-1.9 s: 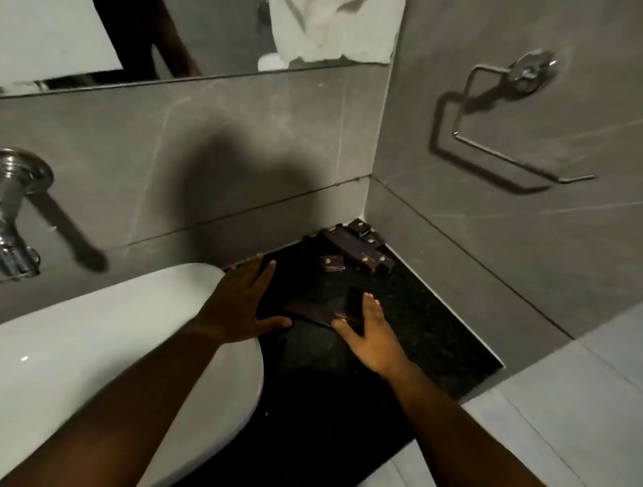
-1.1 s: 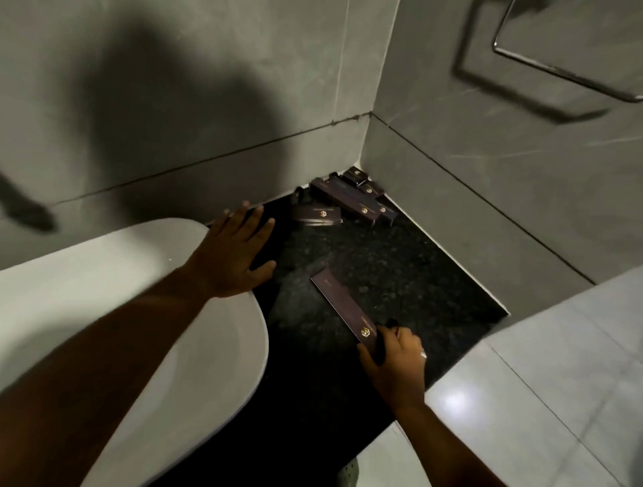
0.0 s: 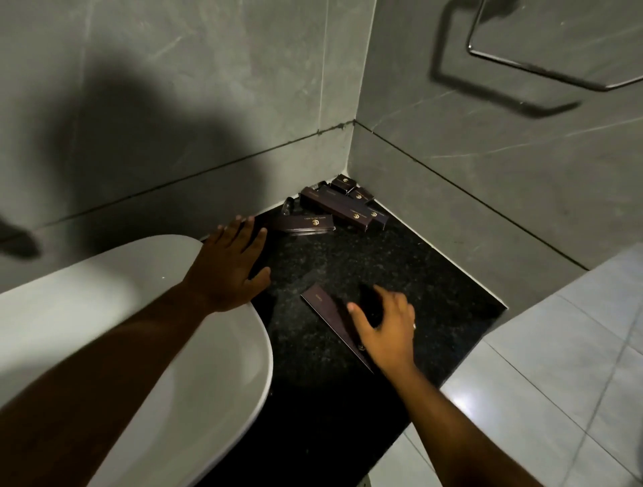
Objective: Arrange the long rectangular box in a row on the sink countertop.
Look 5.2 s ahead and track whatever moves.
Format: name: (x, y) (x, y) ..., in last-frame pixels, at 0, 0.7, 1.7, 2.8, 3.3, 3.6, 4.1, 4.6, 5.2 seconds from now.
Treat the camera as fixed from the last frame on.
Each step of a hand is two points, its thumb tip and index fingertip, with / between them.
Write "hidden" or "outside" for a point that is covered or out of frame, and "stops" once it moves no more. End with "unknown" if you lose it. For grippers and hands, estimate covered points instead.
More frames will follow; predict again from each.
long brown box: (299, 224) (305, 230) (365, 295) stops
narrow long brown box: (336, 209) (336, 209) (336, 209) (332, 204) (346, 220) (392, 263) (391, 275) stops
long navy box: (354, 206) (354, 206) (354, 206) (354, 206) (354, 206) (354, 206) (354, 206) (354, 206) (369, 226)
right hand: (352, 306)/(374, 288) (318, 244)/(323, 227) (383, 329)/(394, 313) (348, 227)/(361, 206) (367, 245)/(375, 231) (409, 294)/(419, 281) (409, 305)/(421, 291) (397, 236)/(411, 225) (395, 254)/(400, 248)

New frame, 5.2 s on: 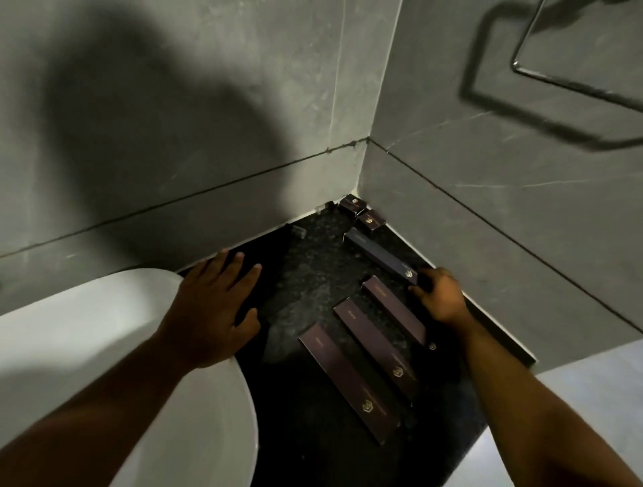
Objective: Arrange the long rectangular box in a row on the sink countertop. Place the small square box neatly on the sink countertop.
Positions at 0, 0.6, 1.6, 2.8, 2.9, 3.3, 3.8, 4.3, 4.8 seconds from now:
long navy box: (383, 257) (434, 296) hidden (432, 299) stops
small square brown box: (371, 220) (371, 220) (371, 220) (288, 292) (285, 296) (281, 302) stops
small square brown box: (353, 205) (353, 205) (353, 205) (353, 205) (353, 205) (353, 205) (353, 205) (344, 222) (334, 264)
right hand: (412, 291)/(417, 284) (458, 340)/(471, 321) (388, 249)/(408, 231) (287, 310)/(306, 297) (284, 314)/(303, 303) (271, 318)/(301, 308) (343, 219)/(362, 212) (332, 231)/(345, 222) (325, 281)/(341, 267)

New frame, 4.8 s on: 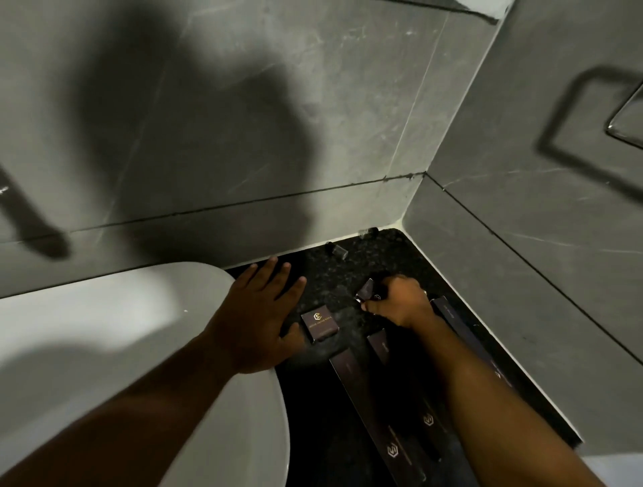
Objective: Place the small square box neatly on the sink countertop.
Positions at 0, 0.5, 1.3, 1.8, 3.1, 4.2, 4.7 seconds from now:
small square brown box: (369, 291) (358, 293) (355, 301) (354, 312) (360, 307) stops
tiny clear bottle with black cap: (338, 250) (338, 250) (338, 250) (338, 250) (394, 285) (388, 292) (388, 292)
tiny clear bottle with black cap: (369, 233) (369, 233) (369, 233) (369, 233) (369, 233) (373, 228) (422, 265)
right hand: (361, 307)/(377, 296) (344, 306)/(367, 284) (349, 310)/(371, 305) (350, 304)/(375, 305) (387, 300)/(394, 285) (376, 247)/(370, 240) (418, 282)/(417, 270)

